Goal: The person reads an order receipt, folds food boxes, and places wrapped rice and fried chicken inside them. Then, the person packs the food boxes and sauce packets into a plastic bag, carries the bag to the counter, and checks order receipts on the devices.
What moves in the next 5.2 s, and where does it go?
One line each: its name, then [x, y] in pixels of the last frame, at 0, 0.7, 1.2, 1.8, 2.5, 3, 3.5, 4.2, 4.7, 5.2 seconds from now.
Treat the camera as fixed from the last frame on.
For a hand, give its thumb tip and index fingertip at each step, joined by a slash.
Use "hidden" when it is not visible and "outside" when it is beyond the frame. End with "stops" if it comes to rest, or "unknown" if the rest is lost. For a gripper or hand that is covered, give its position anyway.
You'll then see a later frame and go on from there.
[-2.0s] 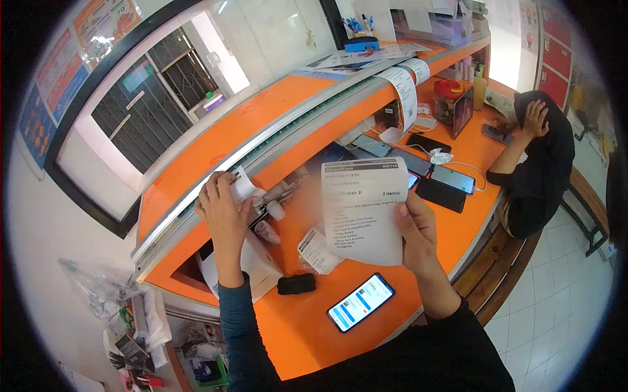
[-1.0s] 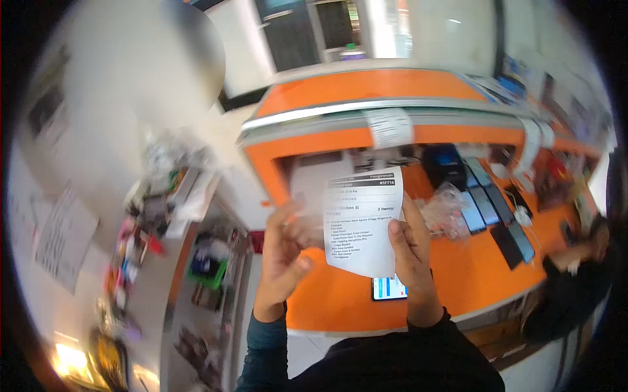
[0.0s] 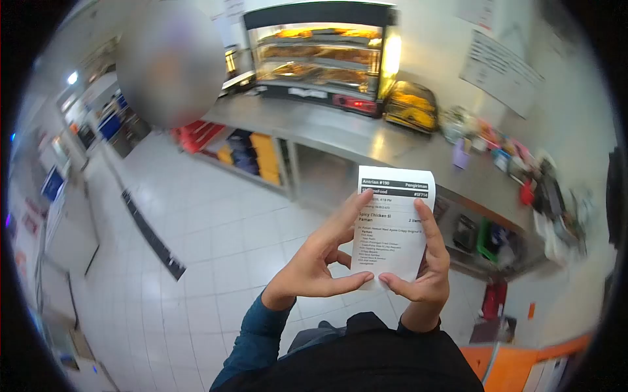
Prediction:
printed order receipt: [392, 227] [316, 144] [219, 104] [277, 18] hidden hidden hidden hidden hidden hidden
left hand: [370, 282]/[363, 192] [316, 177]/[295, 125] [218, 119]/[209, 96] [226, 159]/[224, 155] [211, 164]/[211, 167] [188, 156]/[190, 159] [163, 138]/[164, 140] [140, 142]/[141, 144] [135, 94]/[137, 94] [160, 54]/[161, 54]
right hand: [384, 278]/[414, 202] [328, 179]/[326, 124] [227, 114]/[223, 95] [281, 14]/[281, 7] outside unknown

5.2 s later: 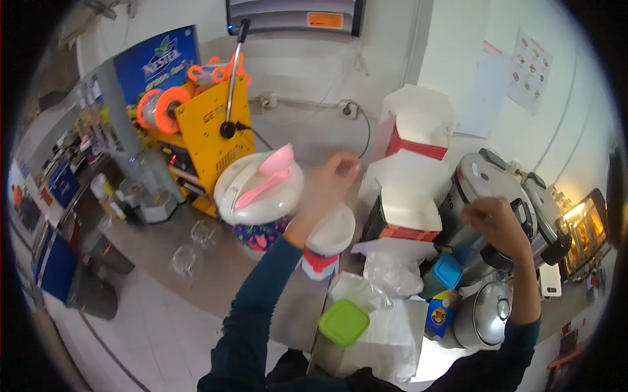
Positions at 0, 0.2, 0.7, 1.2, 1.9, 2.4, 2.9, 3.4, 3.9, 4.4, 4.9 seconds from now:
red and white food box: [417, 132] [414, 133] [417, 138] [456, 88] [331, 269] outside outside outside outside outside [521, 352]
red and white food box: hidden hidden hidden hidden hidden hidden hidden outside outside outside [554, 352]
left hand: [356, 167]/[355, 164] [385, 126]/[384, 124] [383, 146]/[394, 133] [385, 148]/[394, 136] outside outside unknown
right hand: [470, 218]/[469, 216] [433, 141]/[434, 140] [401, 139]/[402, 137] [448, 74]/[448, 70] outside outside unknown

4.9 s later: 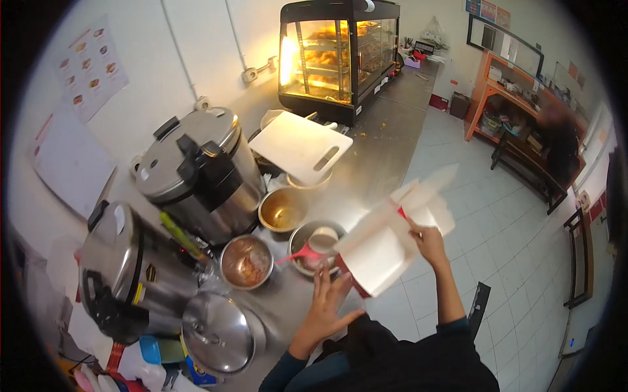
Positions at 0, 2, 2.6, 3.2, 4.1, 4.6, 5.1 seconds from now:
red and white food box: [373, 259] hidden [367, 157] [367, 157] [371, 161] [383, 131] [382, 118]
red and white food box: [428, 210] hidden [381, 131] [381, 131] [383, 137] [399, 112] [394, 103]
steel rice cooker lid: [188, 149] [164, 97] [188, 147] [183, 154] stops
paper-wrapped rice portion: hidden hidden [358, 100] [417, 117] [389, 122] [386, 94] [386, 94]
paper-wrapped rice portion: hidden hidden [387, 129] [426, 141] [385, 143] hidden hidden
left hand: [362, 312]/[349, 276] [139, 55]/[135, 62] [198, 151]/[183, 140] [407, 154]/[392, 142] [382, 165]/[364, 169] [394, 134]/[377, 132] [387, 120]/[372, 118]
right hand: [411, 234]/[408, 218] [176, 169]/[176, 151] [397, 130]/[376, 120] [429, 137]/[420, 137] [385, 140]/[379, 136] [390, 118]/[387, 113] [390, 111]/[384, 107]

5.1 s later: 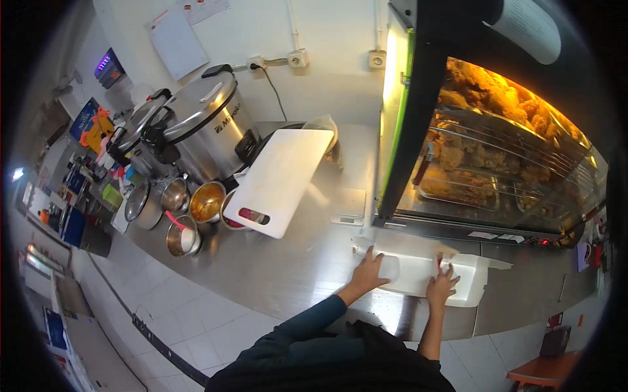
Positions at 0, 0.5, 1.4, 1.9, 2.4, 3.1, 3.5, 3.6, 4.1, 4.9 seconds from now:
red and white food box: [402, 271] [413, 262] [409, 259] stops
red and white food box: [463, 279] [471, 268] [468, 259] stops
left hand: [388, 281]/[383, 255] [267, 234]/[271, 233] [305, 224]/[313, 224] [289, 248]/[301, 247] [161, 254]/[163, 249] [141, 235]/[145, 235] [122, 226]/[125, 226] [121, 225]/[124, 226] [136, 207]/[134, 205] [134, 211]/[137, 207]
right hand: [432, 280]/[439, 267] [433, 258]/[449, 246] [357, 271]/[361, 262] [329, 272]/[331, 269] [228, 245]/[228, 243] [179, 226]/[177, 226] [143, 206]/[142, 210] [134, 202]/[135, 206] [120, 202]/[120, 202] [104, 228]/[105, 226]

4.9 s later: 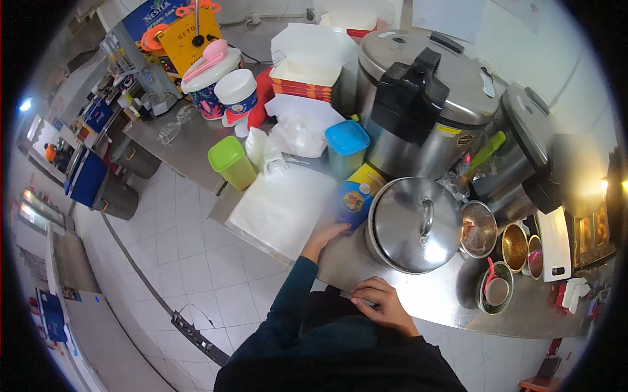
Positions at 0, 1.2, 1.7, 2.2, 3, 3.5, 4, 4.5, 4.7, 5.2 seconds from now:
clear plastic glove: hidden hidden [300, 135] [309, 136] [458, 204] [517, 322] outside [537, 373] [547, 368] [564, 328]
left hand: [347, 226]/[348, 216] [319, 145]/[316, 141] [311, 127]/[307, 121] [301, 126]/[297, 127] [299, 123]/[284, 103] [519, 318]/[539, 287] [518, 381]/[522, 377] [540, 371]/[541, 367] [556, 361]/[556, 358] [567, 339]/[567, 338]
right hand: [354, 301]/[355, 297] [308, 253]/[306, 249] [308, 141]/[313, 127] [329, 123]/[329, 118] [489, 216]/[499, 215] [532, 318]/[532, 324] outside [542, 379]/[545, 380] [550, 369]/[552, 369] [558, 336]/[561, 331]

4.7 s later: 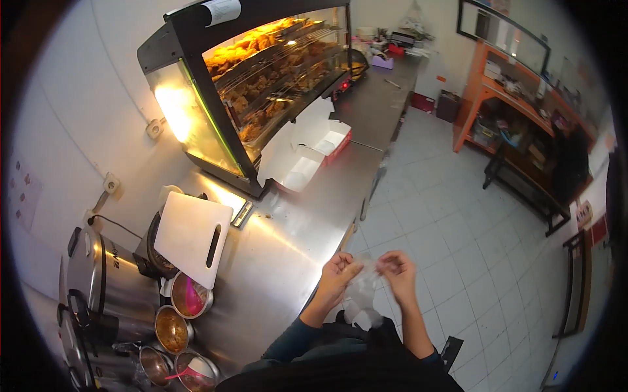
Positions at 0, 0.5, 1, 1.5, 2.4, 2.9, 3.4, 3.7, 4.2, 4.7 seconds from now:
clear plastic glove: [363, 292] [316, 215] hidden hidden hidden hidden hidden hidden hidden hidden
sliding glass door with handle: [250, 88] [250, 88] [250, 88] [250, 88] [251, 80] [258, 78] [288, 44] stops
fried chicken piece: hidden hidden hidden hidden hidden hidden hidden [236, 91] [240, 84] [272, 123]
left hand: [358, 265]/[353, 262] [354, 185]/[354, 183] [348, 130]/[345, 121] [328, 132]/[327, 122] [308, 142]/[306, 141] [284, 164]/[282, 162] [281, 185]/[279, 183] [281, 187]/[280, 186] [275, 193]/[273, 193] [274, 197]/[272, 196]
right hand: [379, 269]/[383, 260] [334, 220]/[326, 212] [334, 104]/[313, 110] [310, 138]/[301, 134] [252, 118]/[248, 111] [247, 119]/[249, 115] [243, 93]/[244, 84] [224, 105]/[233, 87] [232, 93]/[241, 83] [277, 118]/[273, 118]

